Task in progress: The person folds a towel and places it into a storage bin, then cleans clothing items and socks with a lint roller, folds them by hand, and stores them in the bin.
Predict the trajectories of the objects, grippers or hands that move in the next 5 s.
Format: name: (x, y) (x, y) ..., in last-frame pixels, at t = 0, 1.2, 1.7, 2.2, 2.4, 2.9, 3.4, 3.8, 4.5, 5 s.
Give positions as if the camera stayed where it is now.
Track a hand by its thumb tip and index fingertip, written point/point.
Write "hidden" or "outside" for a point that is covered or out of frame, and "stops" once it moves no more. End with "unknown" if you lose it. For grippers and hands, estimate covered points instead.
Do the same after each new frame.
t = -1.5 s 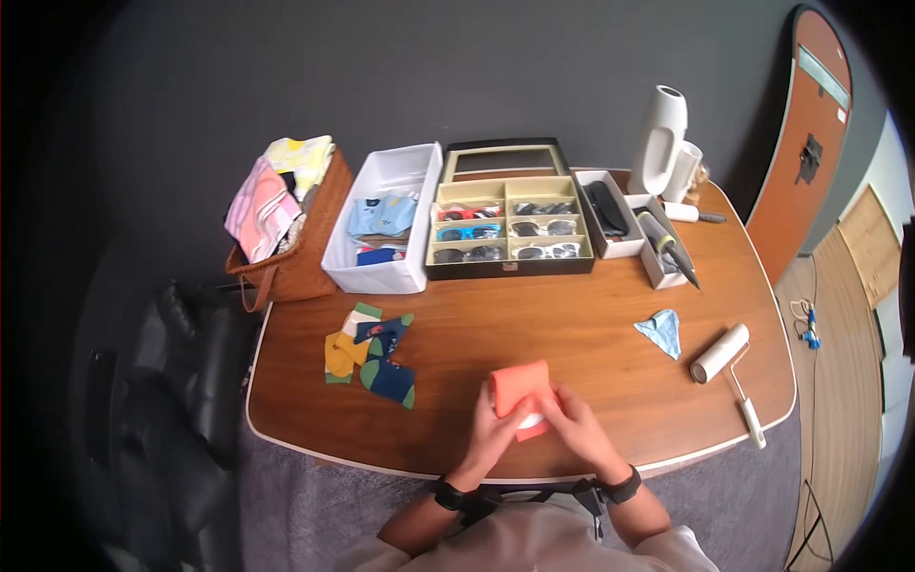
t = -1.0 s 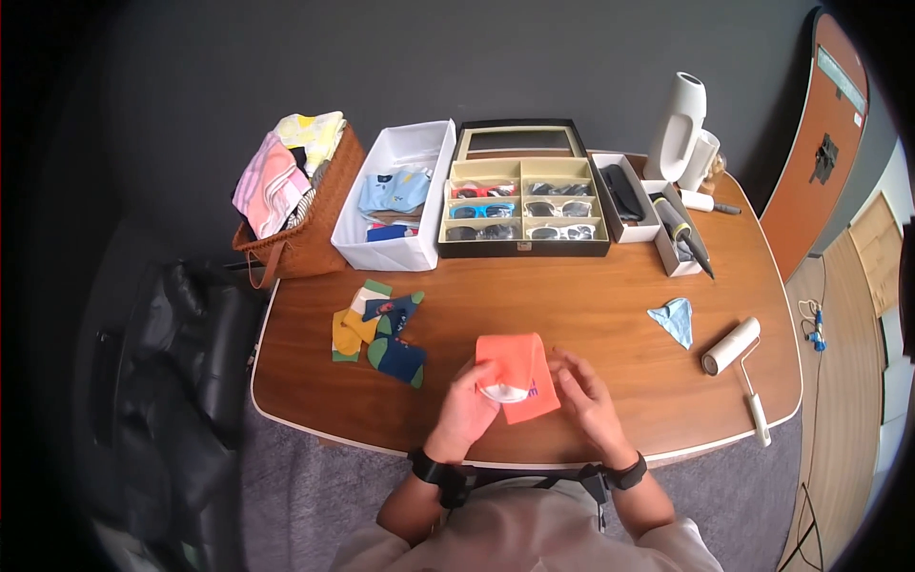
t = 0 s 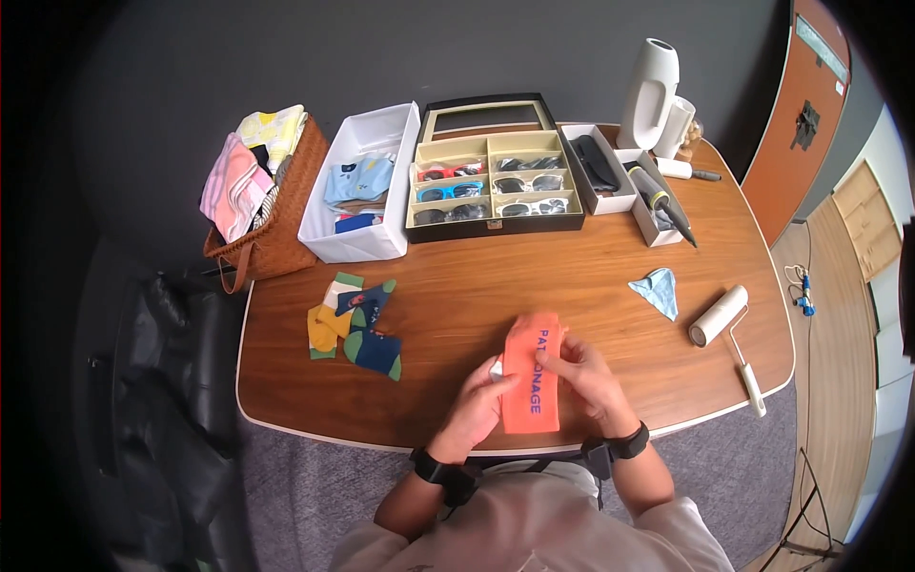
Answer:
coral orange sock with white tip: (530, 373) (540, 373) (540, 399) (478, 342) (366, 247) (358, 221) (363, 222) (356, 225) stops
navy sock with green toe: (373, 353) (373, 353) (373, 353) (373, 353) (373, 353) (373, 353) (373, 353) (373, 353) (428, 364) (502, 395)
left hand: (516, 374)/(525, 351) (539, 385)/(559, 382) (536, 415)/(536, 413) (458, 330)/(459, 334) (338, 240)/(351, 235) (338, 224)/(338, 228) (373, 233)/(372, 231) (355, 292)/(355, 292) (390, 362)/(392, 354) (478, 358)/(486, 357)
right hand: (540, 356)/(537, 337) (557, 367)/(543, 351) (540, 373)/(533, 357) (554, 341)/(557, 340) (563, 353)/(562, 351) (572, 349)/(567, 348) (572, 346)/(565, 349) (574, 346)/(567, 350) (557, 364)/(555, 354) (523, 421)/(520, 367)

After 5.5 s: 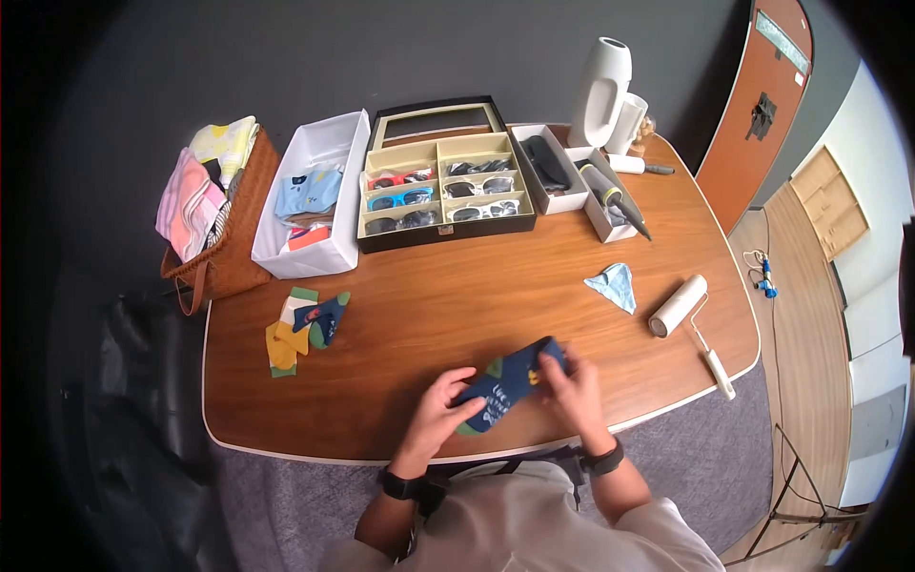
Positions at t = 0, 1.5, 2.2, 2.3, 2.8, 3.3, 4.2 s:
white lint roller: (678, 306) (679, 307) (528, 374) (465, 389) (469, 377) (530, 364) (630, 368)
left hand: (481, 401)/(475, 372) (500, 434)/(480, 385) (468, 425)/(437, 383) (461, 422)/(438, 383) stops
right hand: (542, 356)/(539, 357) (738, 379)/(734, 380) (628, 380)/(633, 395) (520, 383)/(547, 392) (511, 324)/(535, 349) (619, 322)/(631, 348) (707, 333)/(712, 360)

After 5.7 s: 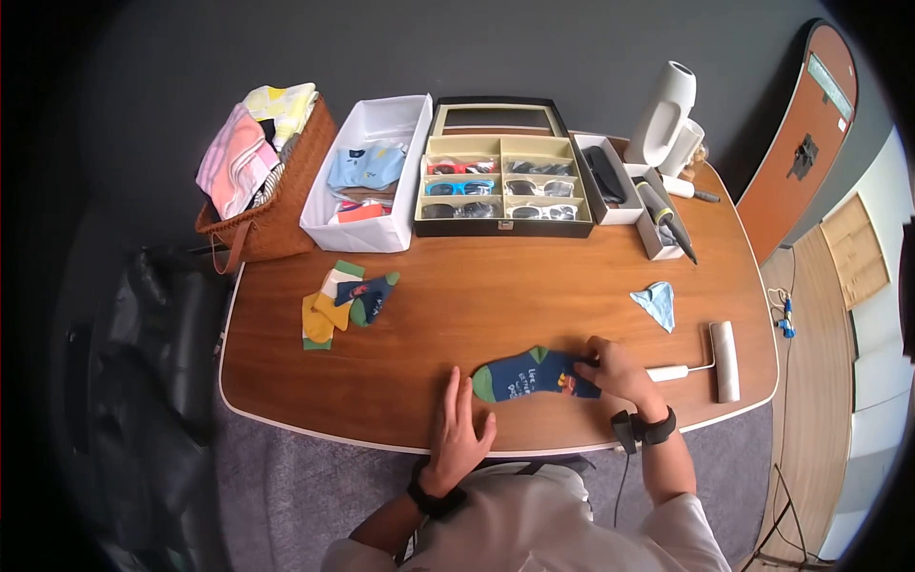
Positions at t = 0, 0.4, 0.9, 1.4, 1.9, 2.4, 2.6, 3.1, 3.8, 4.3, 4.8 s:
navy sock with green toe: (536, 373) (505, 382) (501, 382) (418, 301) (354, 190) (377, 210) (381, 203) (378, 214) (357, 212) stops
navy sock with green toe: (367, 295) (367, 295) (367, 295) (367, 295) (367, 295) (367, 295) (367, 295) (367, 295) (367, 295) (472, 326) (533, 347)
left hand: (492, 416)/(468, 379) (473, 409)/(453, 378) (498, 407)/(464, 366) (401, 293)/(410, 285) (346, 181)/(347, 181) (383, 219)/(381, 198) (381, 214)/(366, 193) (387, 223)/(375, 216) (369, 283)/(372, 257) (450, 304)/(448, 298) (505, 332)/(503, 323)
right hand: (578, 366)/(588, 355) (528, 367)/(538, 359) (513, 368)/(522, 345) (510, 333)/(503, 325) (507, 336)/(501, 327) (506, 337)/(499, 329) (506, 338)/(500, 331) (504, 339)/(497, 336) (501, 337)/(495, 339) (485, 359)/(504, 309) (583, 337)/(582, 341)

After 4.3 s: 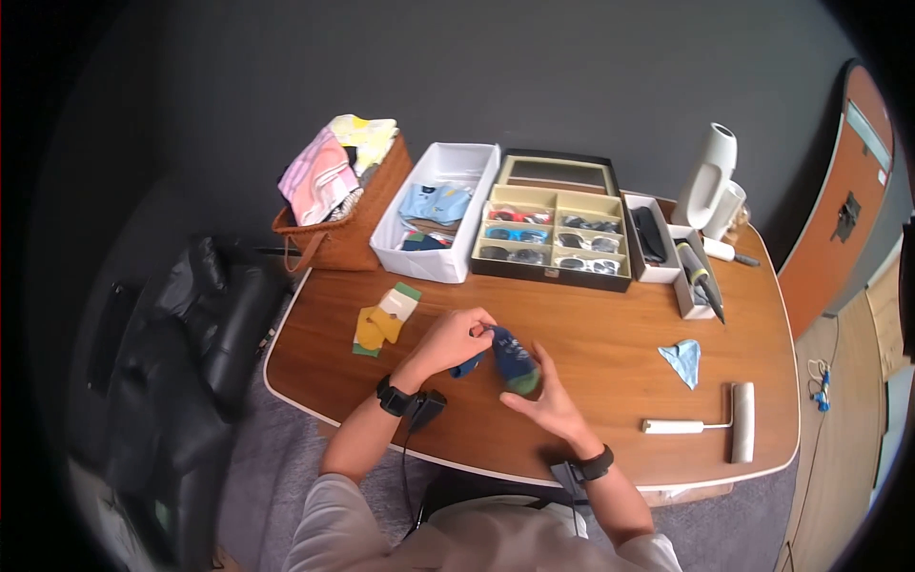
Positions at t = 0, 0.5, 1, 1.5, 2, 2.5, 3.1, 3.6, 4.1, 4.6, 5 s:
navy sock with green toe: (505, 353) (558, 382) (568, 375) (574, 375) (571, 376) (577, 380) (577, 380) (577, 380) (577, 380) (568, 376) (516, 345)
white lint roller: (742, 422) (742, 422) (739, 421) (739, 407) (631, 396) (541, 371) (602, 383) (636, 393) (660, 405) (731, 412) (727, 399)
left hand: (489, 330)/(488, 325) (533, 364)/(534, 357) (531, 362)/(533, 342) (550, 435)/(572, 391) (531, 359)/(523, 351) (526, 361)/(526, 354) (530, 361)/(530, 352) (530, 361)/(530, 352) (532, 358)/(527, 346) (533, 364)/(524, 354) (496, 319)/(485, 300)
right hand: (512, 384)/(535, 342) (603, 379)/(602, 383) (645, 438)/(660, 411) (709, 416)/(711, 399) (710, 344)/(722, 338) (598, 317)/(608, 315) (669, 329)/(676, 327) (717, 358)/(725, 358) (756, 384)/(763, 385) (802, 443)/(799, 446) (772, 442)/(768, 450)

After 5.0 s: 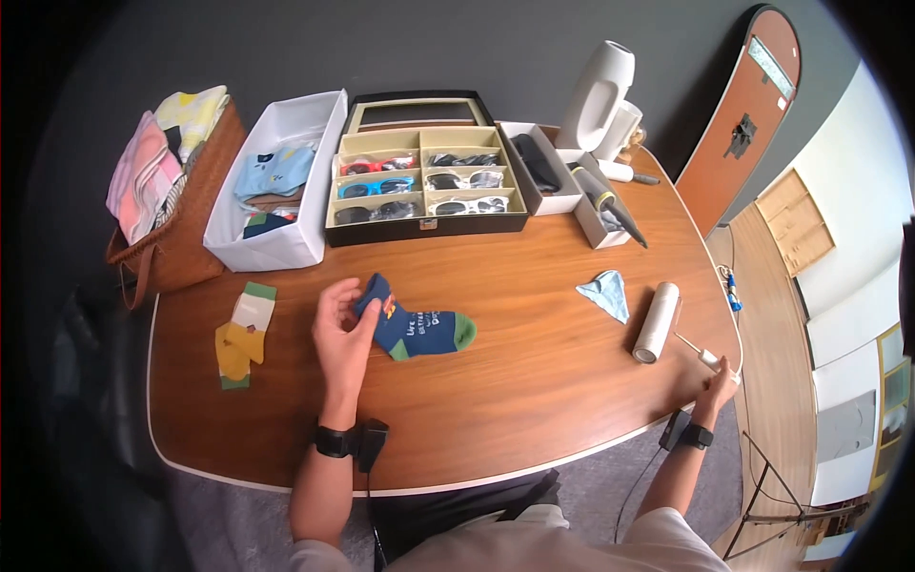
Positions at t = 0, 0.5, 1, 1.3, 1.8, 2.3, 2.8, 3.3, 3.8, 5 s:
navy sock with green toe: (407, 327) (434, 330) (439, 334) (438, 325) (249, 193) (275, 219) stops
yellow sock with white and green cuff: (249, 320) (249, 320) (249, 320) (249, 320) (249, 320) (249, 320) (256, 315) (347, 288) (446, 316) (434, 326)
left hand: (373, 301)/(352, 280) (387, 303)/(379, 295) (428, 338)/(411, 327) (413, 318)/(421, 309) (224, 195)/(234, 193) (237, 197)/(234, 184) (270, 336)/(247, 308) (329, 303)/(336, 278) (412, 303)/(410, 283) (379, 324)/(368, 316)
right hand: (721, 358)/(718, 365) (710, 324)/(731, 322) (441, 329)/(459, 314) (457, 314)/(461, 310) (466, 305)/(463, 300) (465, 305)/(461, 302) (463, 303)/(458, 304) (464, 306)/(460, 307) (465, 306)/(460, 292) (687, 340)/(694, 328)

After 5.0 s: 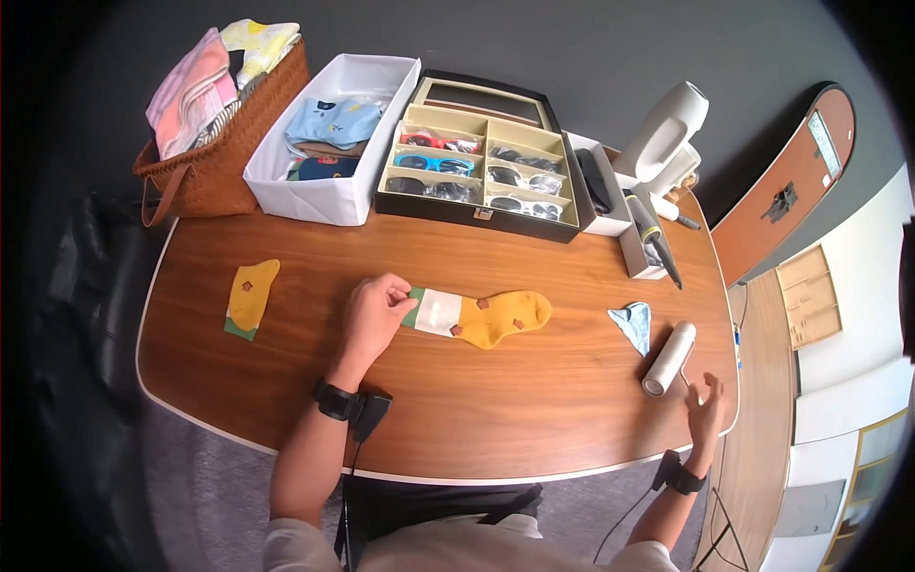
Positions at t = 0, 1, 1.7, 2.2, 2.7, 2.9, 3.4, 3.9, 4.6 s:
yellow sock with white and green cuff: (475, 317) (497, 328) (497, 328) (497, 328) (497, 328) (494, 327) (480, 322) (452, 308) (461, 305)
white lint roller: (669, 359) (467, 322) (479, 339) (549, 356) (620, 360) (684, 342) stops
left hand: (413, 302)/(404, 292) (422, 313)/(417, 306) (420, 312)/(417, 305) (420, 312)/(418, 305) (423, 306)/(411, 301) (427, 313)/(407, 311) (421, 307)/(408, 296) (429, 285)/(418, 262) (445, 322)/(420, 316)
right hand: (697, 385)/(706, 376) (538, 347)/(509, 321) (545, 356)/(520, 337) (596, 371)/(586, 362) (653, 382)/(647, 375) (697, 374)/(696, 365) (691, 371)/(691, 362) (689, 340)/(699, 324) (488, 304)/(503, 290)

